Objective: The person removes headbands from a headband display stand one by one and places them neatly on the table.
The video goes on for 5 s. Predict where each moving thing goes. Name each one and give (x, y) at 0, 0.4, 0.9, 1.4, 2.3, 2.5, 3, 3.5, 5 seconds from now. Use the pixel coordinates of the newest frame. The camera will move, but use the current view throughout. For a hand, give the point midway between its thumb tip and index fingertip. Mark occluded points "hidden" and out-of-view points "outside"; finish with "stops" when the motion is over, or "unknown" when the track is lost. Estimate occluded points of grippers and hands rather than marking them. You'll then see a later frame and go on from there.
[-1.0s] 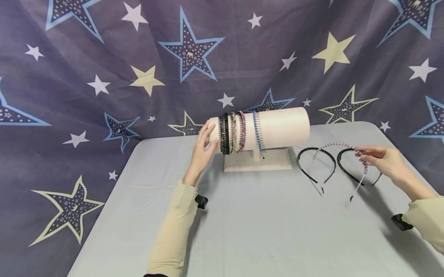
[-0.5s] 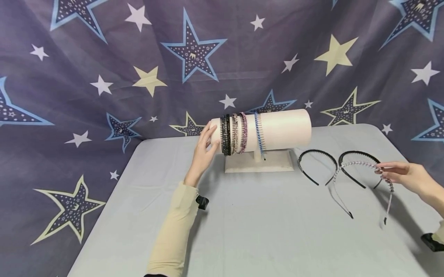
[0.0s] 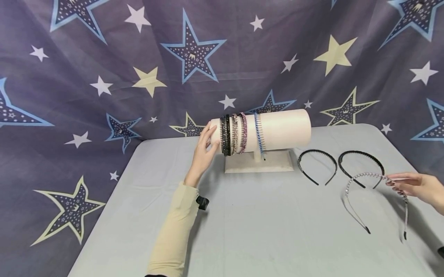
light pink beaded headband: (373, 175) (374, 182) (375, 186) (374, 188) stops
right hand: (383, 179) (385, 186) (384, 191) (385, 193) unknown

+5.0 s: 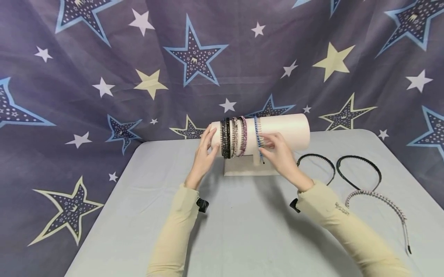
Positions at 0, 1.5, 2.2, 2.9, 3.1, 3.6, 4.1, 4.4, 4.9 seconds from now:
blue beaded headband: (258, 134) (264, 132) (274, 132) (281, 131) (283, 131) (291, 130) (296, 130) (300, 129) (306, 129)
right hand: (254, 142) (259, 140) (268, 140) (277, 140) (279, 140) (287, 139) (294, 137) (298, 135) (303, 133)

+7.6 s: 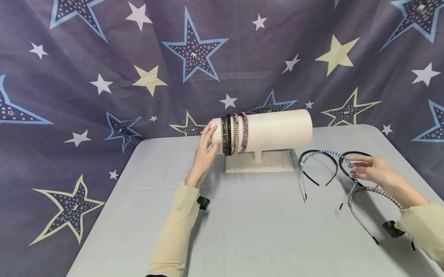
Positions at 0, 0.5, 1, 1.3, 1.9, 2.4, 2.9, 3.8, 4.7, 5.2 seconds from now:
blue beaded headband: hidden (323, 168) (322, 179) (322, 180) (322, 185) stops

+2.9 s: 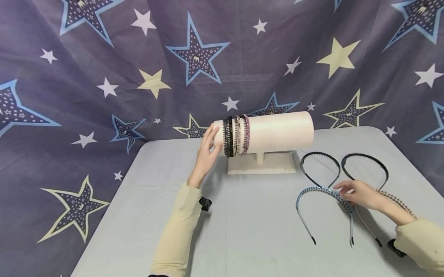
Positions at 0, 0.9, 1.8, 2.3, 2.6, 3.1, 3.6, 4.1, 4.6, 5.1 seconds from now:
black toothed headband: (225, 137) (225, 137) (225, 137) (225, 137) (225, 137) (226, 136) (218, 135) (212, 134) (203, 131) (190, 130)
right hand: (331, 192) (313, 132) (300, 126) stops

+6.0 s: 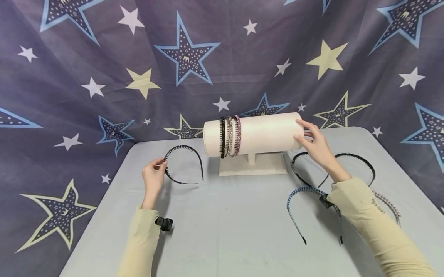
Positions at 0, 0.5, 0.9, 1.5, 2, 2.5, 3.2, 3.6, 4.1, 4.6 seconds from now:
black toothed headband: (180, 146) (194, 157) (207, 163) (226, 170) (243, 174) (255, 180) (263, 186) stops
left hand: (161, 159) (174, 168) (189, 173) (208, 177) (225, 180) (238, 184) (246, 190) (246, 190) (246, 189) (241, 181)

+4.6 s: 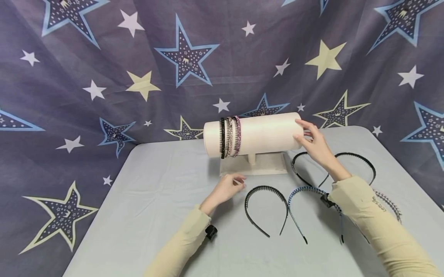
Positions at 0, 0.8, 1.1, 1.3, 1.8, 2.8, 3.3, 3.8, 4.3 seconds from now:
black beaded headband: (223, 138) (223, 138) (223, 138) (223, 138) (222, 136) (215, 135) (210, 135) (206, 134) (200, 132)
left hand: (241, 181) (221, 154) (217, 150) (217, 148) (218, 146) (211, 147) (206, 148) (202, 148) (198, 149)

